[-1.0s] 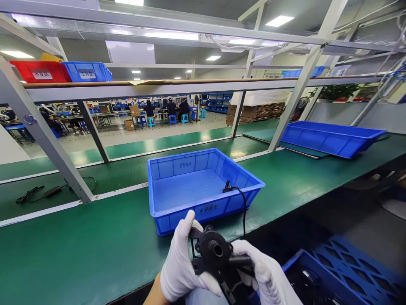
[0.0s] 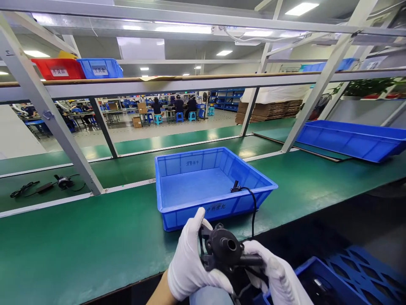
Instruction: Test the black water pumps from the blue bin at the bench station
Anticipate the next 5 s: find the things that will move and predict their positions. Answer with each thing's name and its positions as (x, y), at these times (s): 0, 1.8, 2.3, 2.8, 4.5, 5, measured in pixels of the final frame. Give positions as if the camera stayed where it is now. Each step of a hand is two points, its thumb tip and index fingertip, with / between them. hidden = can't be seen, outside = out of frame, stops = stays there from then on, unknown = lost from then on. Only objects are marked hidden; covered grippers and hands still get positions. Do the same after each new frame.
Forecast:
black water pump with cord and adapter: (225, 248) outside (141, 143) (139, 168) (102, 178) (102, 178)
black water pump with cord: hidden hidden hidden hidden (220, 207) (234, 238)
left hand: (232, 297)/(201, 208) (151, 242)/(172, 238) (135, 162)/(132, 159) (130, 172)/(127, 171) (207, 190)/(234, 206) (231, 256)/(229, 214)

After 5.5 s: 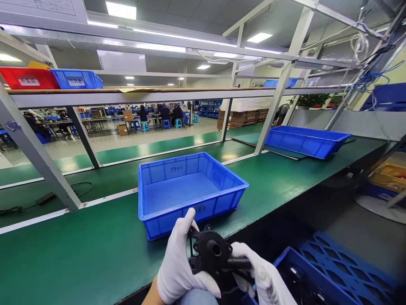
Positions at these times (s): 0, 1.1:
black water pump with cord: (211, 251) (201, 248)
left hand: outside/(190, 210) (206, 299)/(184, 209)

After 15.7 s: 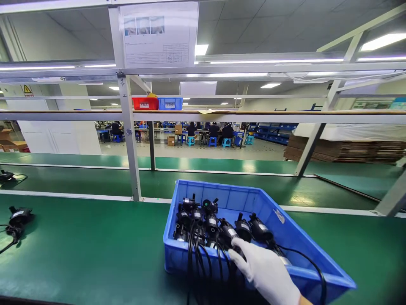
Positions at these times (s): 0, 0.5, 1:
black water pump with green sticker: (209, 207) (209, 207) (226, 201)
right hand: (228, 243)/(231, 245) (262, 231)/(265, 242) (220, 200)/(226, 205)

